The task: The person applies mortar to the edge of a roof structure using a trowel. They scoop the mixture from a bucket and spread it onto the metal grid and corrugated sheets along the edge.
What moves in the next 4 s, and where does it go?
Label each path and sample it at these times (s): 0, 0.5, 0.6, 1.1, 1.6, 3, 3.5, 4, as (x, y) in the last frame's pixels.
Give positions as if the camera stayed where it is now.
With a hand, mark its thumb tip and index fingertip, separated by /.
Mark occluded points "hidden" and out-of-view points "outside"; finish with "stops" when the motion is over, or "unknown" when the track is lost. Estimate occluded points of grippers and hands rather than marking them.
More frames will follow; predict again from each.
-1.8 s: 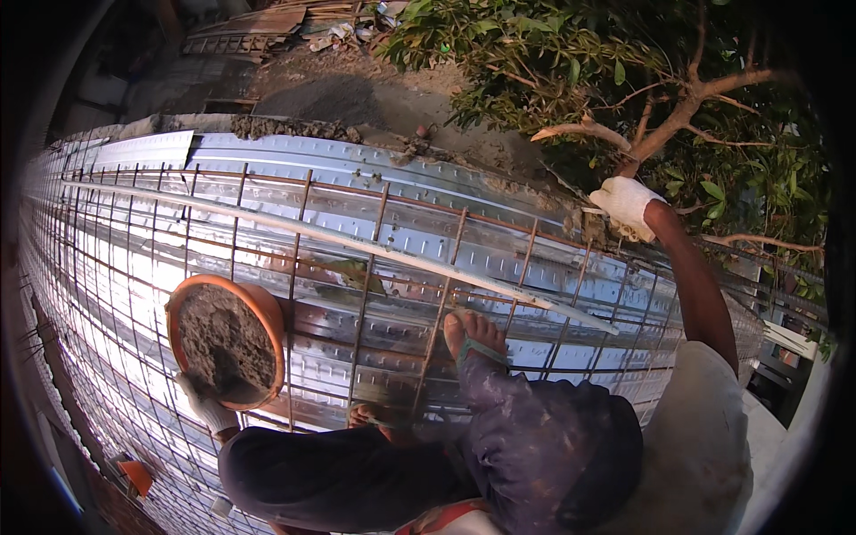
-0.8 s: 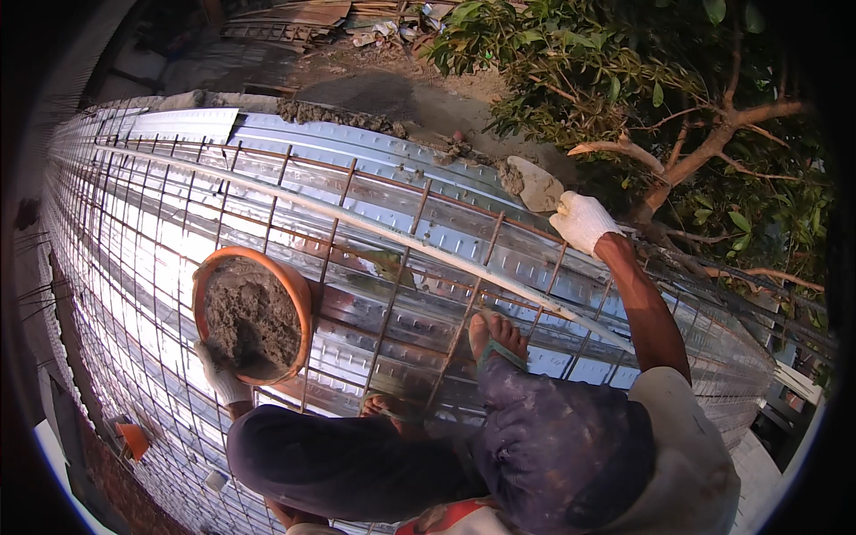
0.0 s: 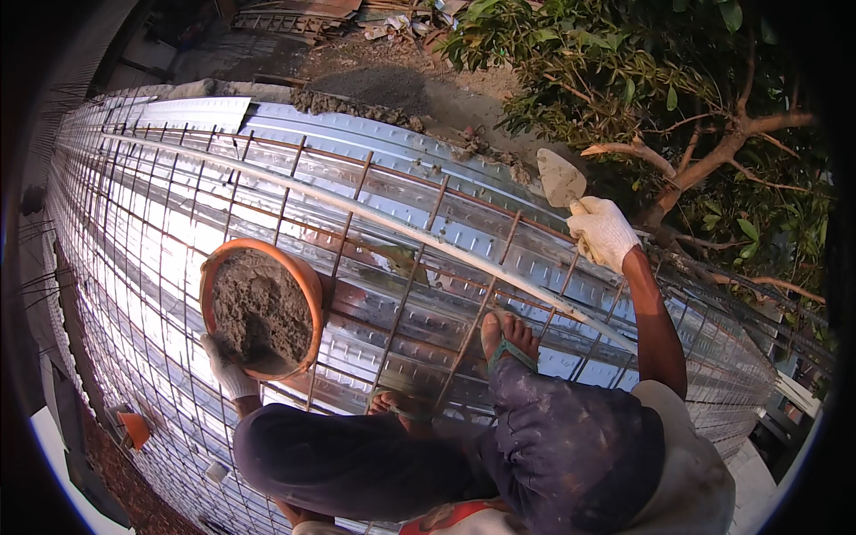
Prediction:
orange bucket of mortar: (261, 309) (263, 308) (264, 307) (286, 285) (297, 290) (268, 303) stops
metal trowel: (564, 185) (522, 159) (511, 165) (444, 216) (332, 273) (528, 202) (487, 182) (531, 149)
left hand: (203, 340)/(220, 321) (204, 337)/(220, 321) (204, 338)/(220, 322) (210, 309)/(227, 308) (227, 299)/(250, 302) (204, 328)/(220, 313) (205, 331)/(221, 317) (206, 323)/(221, 314)
right hand: (570, 223)/(573, 223) (536, 200)/(538, 192) (529, 209)/(532, 196) (502, 258)/(500, 242) (376, 300)/(386, 283) (549, 188)/(550, 180) (501, 194)/(505, 189) (557, 163)/(557, 160)

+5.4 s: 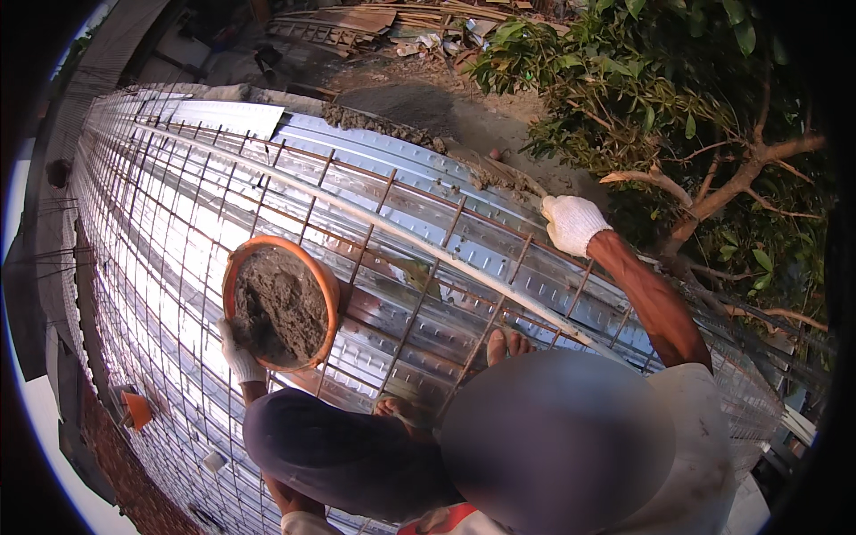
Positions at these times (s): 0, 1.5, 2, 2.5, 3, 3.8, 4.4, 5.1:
metal trowel: (528, 185) hidden (470, 144) (443, 157) (455, 146) (499, 152) (452, 152) (476, 166)
left hand: (218, 323)/(235, 311) (225, 316)/(243, 307) (225, 318)/(245, 311) (223, 322)/(241, 314) (222, 327)/(240, 324) stops
right hand: (554, 222)/(554, 213) (426, 197)/(428, 189) (490, 169)/(502, 167) (467, 162)/(490, 173) (471, 139)/(484, 158) (520, 147)/(535, 163) (464, 154)/(483, 164) (491, 169)/(509, 183)

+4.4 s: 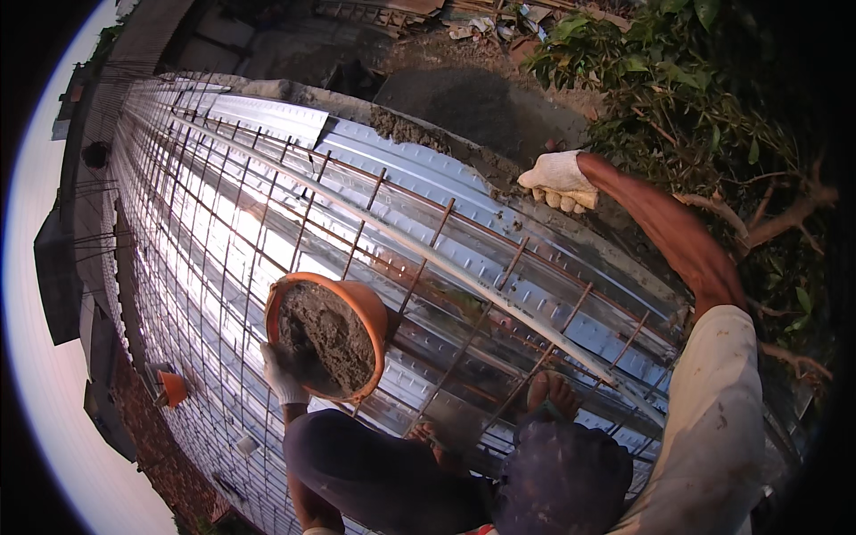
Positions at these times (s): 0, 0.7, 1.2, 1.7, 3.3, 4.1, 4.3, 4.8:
orange bucket of mortar: (328, 336) (328, 330) (328, 329) (349, 310) (338, 325) stops
metal trowel: (510, 179) (535, 199) (573, 216) (500, 230) (504, 176) (498, 169) (525, 190) (449, 141)
left hand: (259, 345)/(277, 345) (262, 341)/(280, 340) (263, 341)/(282, 333) (271, 323)/(291, 318) (268, 336)/(287, 331) stops
right hand: (523, 183)/(543, 196) (551, 204)/(568, 221) (587, 216)/(602, 238) (543, 267)/(552, 246) (528, 173)/(550, 183) (523, 175)/(535, 185) (551, 196)/(568, 207) (485, 147)/(491, 136)

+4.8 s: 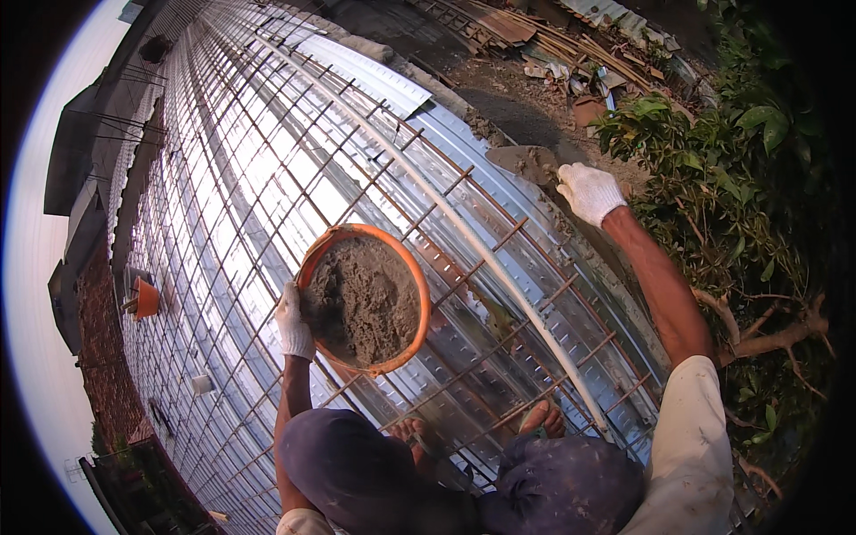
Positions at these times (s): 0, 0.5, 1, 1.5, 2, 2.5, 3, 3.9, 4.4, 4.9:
orange bucket of mortar: (362, 298) (362, 301) (374, 295) (383, 287) (390, 294) (394, 315) (386, 288) (369, 301) stops
metal trowel: (534, 166) (511, 147) (533, 146) (457, 232) (429, 291) (430, 351) (447, 341) (607, 201) (552, 190) (605, 225)
left hand: (286, 284)/(305, 287) (286, 288)/(304, 290) (294, 279)/(312, 279) (298, 275)/(318, 279) (320, 274)/(339, 277) (338, 280)/(357, 286) (306, 279)/(326, 281) (290, 295)/(312, 291) (292, 297)/(314, 295) (289, 296)/(308, 302)
right hand: (563, 184)/(570, 176) (521, 167)/(531, 177) (556, 158)/(564, 153) (507, 259)/(522, 242) (464, 320)/(484, 306) (447, 381)/(473, 372) (467, 369)/(482, 358) (624, 235)/(630, 234) (564, 207)/(569, 223) (619, 218)/(624, 237)

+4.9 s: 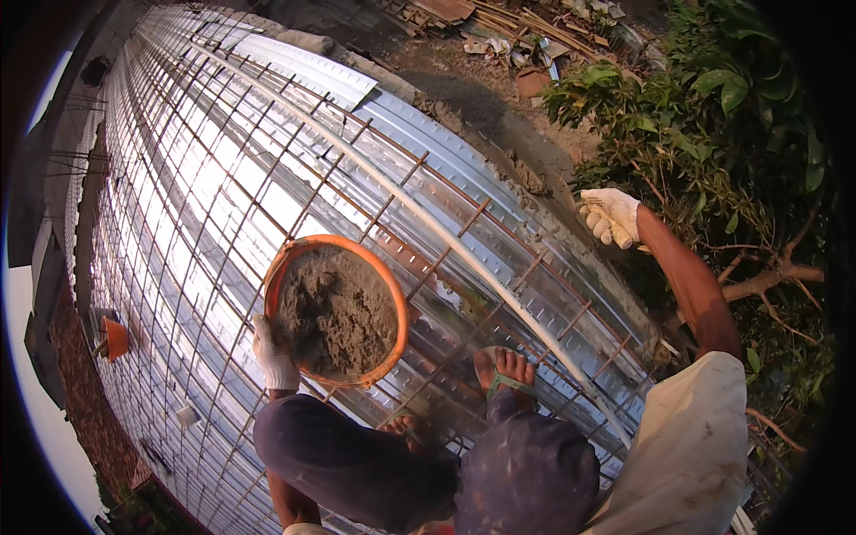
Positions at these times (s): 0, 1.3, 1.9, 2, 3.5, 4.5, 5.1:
orange bucket of mortar: (336, 310) (339, 317) (340, 315) (338, 313) (342, 308) (375, 308) (379, 300)
metal trowel: (566, 198) (460, 139) (519, 178) (530, 193) (410, 171) (405, 277) (388, 327)
left hand: (254, 316)/(274, 319) (256, 324)/(274, 321) (257, 321)/(277, 317) (257, 321)/(276, 317) (260, 315)/(279, 314) (306, 277)/(316, 289) (299, 282)/(313, 293)
right hand: (579, 190)/(586, 208) (477, 156)/(492, 166) (541, 194)/(548, 205) (550, 203)/(556, 215) (463, 204)/(474, 200) (474, 300)/(466, 285) (436, 367)/(443, 348)

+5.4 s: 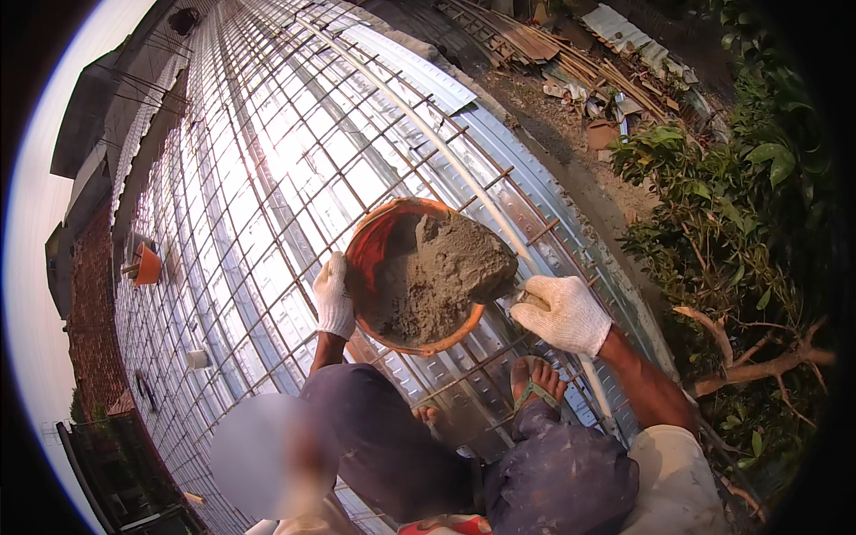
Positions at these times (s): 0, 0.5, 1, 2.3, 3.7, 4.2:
orange bucket of mortar: (415, 277) (404, 292) (407, 298) (413, 288) (437, 270) (408, 288)
metal trowel: (479, 266) (528, 93) (516, 100) (531, 112) (453, 289) (523, 88)
left hand: (335, 254)/(351, 267) (327, 269)/(338, 285) (328, 276)/(334, 297) (326, 271)/(336, 291) (355, 239)/(368, 256) (331, 264)/(339, 284)
right hand: (519, 308)/(528, 297) (548, 123)/(554, 121) (526, 127)/(530, 127) (540, 152)/(540, 151) (495, 330)/(503, 317) (550, 127)/(553, 135)

